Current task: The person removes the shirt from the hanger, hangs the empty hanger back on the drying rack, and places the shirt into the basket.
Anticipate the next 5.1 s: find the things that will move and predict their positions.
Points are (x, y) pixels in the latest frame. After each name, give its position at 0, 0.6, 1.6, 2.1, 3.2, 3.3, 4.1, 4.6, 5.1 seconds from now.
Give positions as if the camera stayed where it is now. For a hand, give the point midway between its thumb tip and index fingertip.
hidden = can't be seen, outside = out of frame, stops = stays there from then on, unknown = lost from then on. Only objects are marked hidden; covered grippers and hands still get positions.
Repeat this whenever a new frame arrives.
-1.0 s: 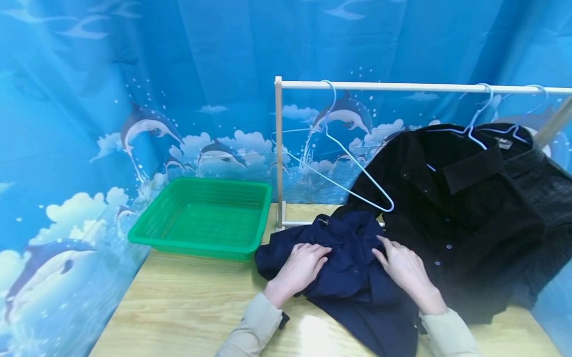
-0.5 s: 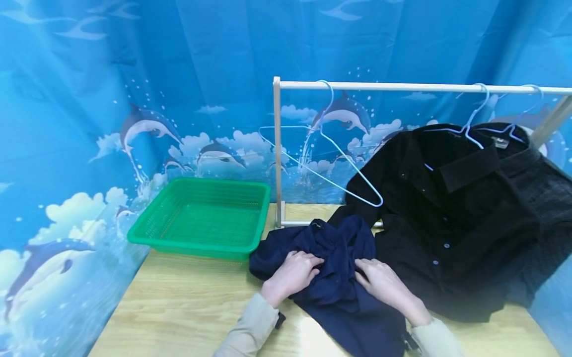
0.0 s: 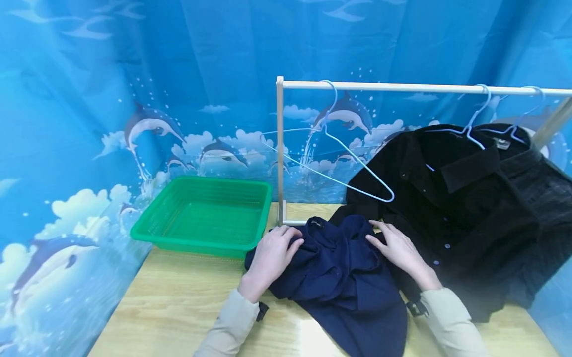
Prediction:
navy blue shirt: (335, 274) (332, 276) (329, 282) (326, 282) (320, 283) (320, 283) (311, 250) (288, 231) (237, 200)
left hand: (302, 240) (266, 253) (308, 261) (304, 259) (311, 281) (311, 283) (302, 243) (278, 217) (229, 189)
right hand: (368, 229) (355, 229) (353, 310) (356, 292) (331, 281) (330, 281) (327, 238) (302, 211) (252, 186)

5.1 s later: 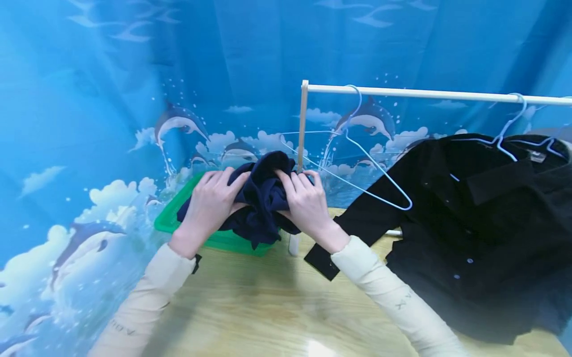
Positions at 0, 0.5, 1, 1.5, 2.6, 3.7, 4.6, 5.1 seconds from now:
navy blue shirt: (257, 198) (226, 191) (239, 211) (244, 212) (233, 210) stops
left hand: (250, 188) (220, 177) (238, 212) (246, 217) (275, 221) (296, 166) stops
right hand: (272, 186) (241, 180) (250, 221) (255, 221) (320, 233) (475, 181) (535, 188) (542, 185)

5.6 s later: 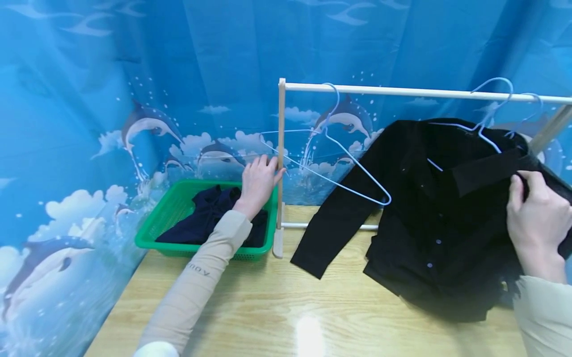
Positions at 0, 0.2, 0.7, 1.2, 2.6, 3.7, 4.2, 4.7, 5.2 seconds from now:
plain black shirt: (442, 218) (441, 224) (429, 244) (421, 257) (409, 260) (394, 256) (381, 253) (366, 249) (351, 247)
light blue wire hanger: (473, 149) (465, 157) (434, 195) (414, 220) (389, 228) (366, 223) (363, 217) (354, 213) (337, 212)
left hand: (281, 168) (281, 168) (281, 169) (281, 169) (281, 169) (302, 201) (292, 201) (280, 202) (260, 210)
right hand: (524, 175) (516, 183) (488, 213) (468, 238) (444, 249) (416, 236) (411, 230) (402, 224) (382, 221)

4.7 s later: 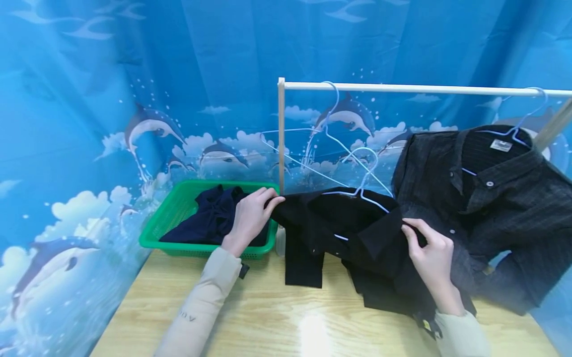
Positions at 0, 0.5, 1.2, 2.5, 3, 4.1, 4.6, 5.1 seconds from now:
plain black shirt: (366, 248) (352, 246) (334, 255) (343, 254) (339, 266) (336, 261) (336, 266) (336, 268)
light blue wire hanger: (355, 211) (337, 211) (312, 216) (329, 217) (307, 229) (316, 221) (305, 227) (294, 218)
left hand: (281, 201) (261, 210) (239, 216) (262, 221) (279, 223) (267, 216) (272, 217) (260, 212)
right hand: (403, 222) (383, 220) (369, 231) (390, 222) (366, 231) (377, 226) (363, 231) (391, 216)

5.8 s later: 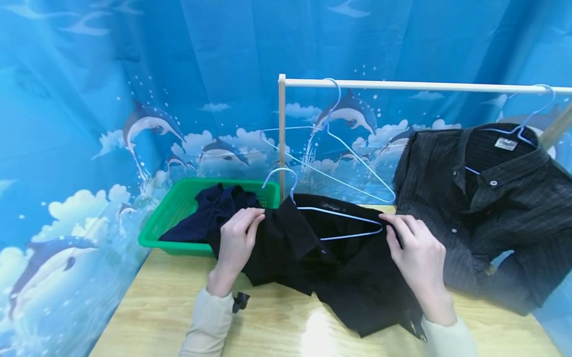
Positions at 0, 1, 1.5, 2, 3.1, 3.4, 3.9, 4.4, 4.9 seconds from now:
light blue wire hanger: (299, 220) (313, 232) (317, 238) (321, 236) (379, 213) (394, 216) (413, 225) (419, 215) (418, 161)
left hand: (265, 213) (276, 219) (280, 222) (280, 222) (255, 211) (254, 212) (256, 212) stops
right hand: (387, 220) (360, 230) (361, 240) (371, 233) (441, 216) (457, 221) (482, 238) (488, 226) (484, 175)

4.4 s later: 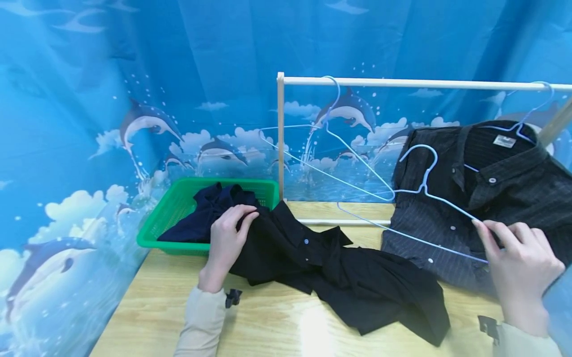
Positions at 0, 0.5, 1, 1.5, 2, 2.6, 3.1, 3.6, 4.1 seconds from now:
plain black shirt: (333, 269) (333, 269) (334, 269) (335, 269) (336, 270) (337, 275) (341, 278) (348, 278) (346, 279)
light blue wire hanger: (418, 213) (417, 159) (382, 139) (368, 150) (358, 148) (362, 150) stops
left hand: (256, 212) (258, 213) (260, 213) (260, 214) (263, 215) (306, 235) (324, 272) (284, 261) (256, 275)
right hand: (487, 223) (483, 173) (436, 147) (418, 158) (419, 176) (360, 236) (352, 268) (417, 278) (415, 281)

